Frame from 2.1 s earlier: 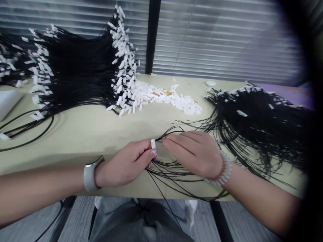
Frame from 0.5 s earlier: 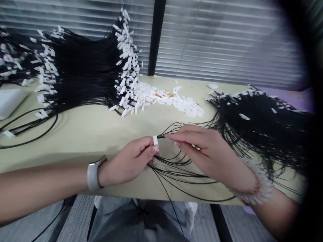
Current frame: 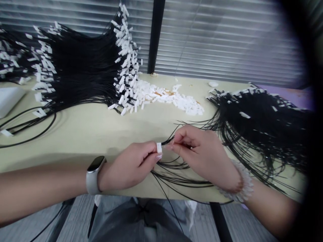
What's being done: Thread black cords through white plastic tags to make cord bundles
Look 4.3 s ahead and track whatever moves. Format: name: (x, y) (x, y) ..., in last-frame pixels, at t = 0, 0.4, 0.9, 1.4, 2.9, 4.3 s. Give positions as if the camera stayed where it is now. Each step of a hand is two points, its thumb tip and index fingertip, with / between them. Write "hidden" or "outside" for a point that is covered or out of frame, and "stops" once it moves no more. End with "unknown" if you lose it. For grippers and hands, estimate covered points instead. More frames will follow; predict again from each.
black cord bundle with white tags: (169, 165) (169, 168) (166, 138) (169, 139) (171, 148) (166, 160)
left hand: (160, 154)/(155, 164) (161, 157)/(153, 165) (150, 136)/(151, 143) (152, 140)/(151, 147) (152, 135)/(152, 146) (157, 143)/(153, 154)
right hand: (172, 145)/(175, 146) (168, 146)/(171, 146) (167, 159)/(167, 163) (161, 159)/(163, 168) (224, 112)/(222, 93) (173, 150)/(167, 150)

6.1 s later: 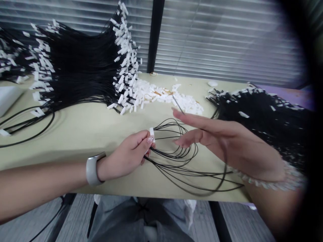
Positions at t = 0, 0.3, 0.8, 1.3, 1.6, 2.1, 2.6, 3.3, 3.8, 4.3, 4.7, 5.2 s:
black cord bundle with white tags: (171, 151) (172, 149) (169, 154) (169, 158) (169, 158) (169, 157) (164, 135) (170, 139) (169, 141) (170, 145) (167, 153) (166, 153)
left hand: (154, 137)/(153, 148) (155, 138)/(153, 149) (154, 139)/(153, 150) (155, 141)/(154, 151) (156, 143)/(154, 153) (156, 141)/(155, 151) (145, 127)/(147, 135) (151, 147)/(147, 156) (151, 137)/(152, 144) (151, 135)/(152, 145) (154, 138)/(154, 148) (154, 139)/(153, 150)
right hand: (207, 135)/(183, 124) (260, 91)/(232, 77) (177, 143)/(173, 144) (171, 146)/(172, 151) (172, 145)/(172, 151) (172, 142)/(171, 143) (190, 161)/(200, 171) (164, 166)/(160, 175) (189, 140)/(188, 143) unknown

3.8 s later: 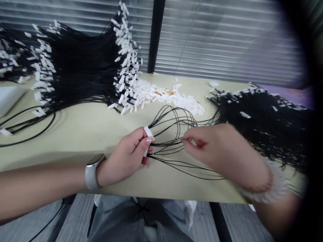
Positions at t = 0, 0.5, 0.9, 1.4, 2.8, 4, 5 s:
black cord bundle with white tags: (169, 141) (171, 145) (168, 153) (167, 154) (162, 137) (169, 144) (167, 153)
left hand: (151, 137)/(152, 144) (152, 135)/(152, 145) (154, 138)/(154, 149) (155, 139)/(154, 150) (144, 125)/(146, 137) (151, 134)/(151, 146) (154, 140)/(153, 151)

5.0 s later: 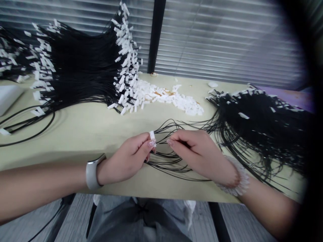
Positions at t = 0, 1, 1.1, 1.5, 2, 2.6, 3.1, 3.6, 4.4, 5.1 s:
black cord bundle with white tags: (167, 153) (160, 135) (160, 135) (160, 135) (155, 125) (159, 131) (164, 148) (164, 151) (165, 151) (165, 157)
left hand: (154, 140)/(153, 152) (141, 123)/(145, 134) (142, 124)/(144, 134) (143, 125)/(146, 135) (136, 121)/(140, 130) (140, 124)/(143, 135) (149, 133)/(149, 145) (152, 136)/(151, 149) (151, 136)/(150, 150) (155, 142)/(152, 155)

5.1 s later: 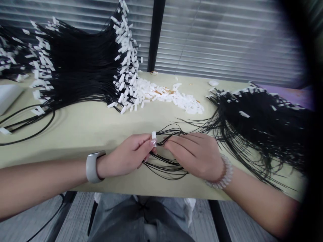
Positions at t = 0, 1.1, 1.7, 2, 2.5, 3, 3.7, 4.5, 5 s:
black cord bundle with white tags: (166, 156) (161, 135) (159, 135) (160, 134) (161, 135) (163, 138) (166, 151) stops
left hand: (155, 141)/(152, 154) (146, 125)/(146, 138) (145, 123)/(145, 134) (145, 124)/(145, 134) (146, 125)/(146, 137) (148, 128)/(148, 141) (153, 138)/(152, 149) (155, 142)/(152, 153) (156, 144)/(153, 154)
right hand: (171, 149)/(167, 148) (220, 104)/(223, 82) (184, 146)/(182, 148) (192, 135)/(192, 137) (203, 119)/(200, 118) (232, 95)/(229, 84) (170, 144)/(164, 148) (169, 147)/(169, 153) (167, 149)/(165, 152)

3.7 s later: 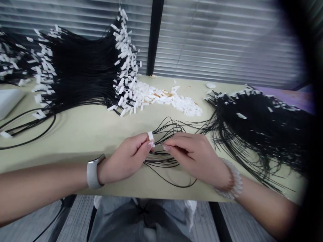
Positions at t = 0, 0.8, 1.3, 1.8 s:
left hand: (153, 141)/(151, 151) (154, 144)/(151, 155) stops
right hand: (169, 146)/(163, 150) (168, 149)/(168, 155) (166, 150)/(164, 154) (167, 152)/(168, 149)

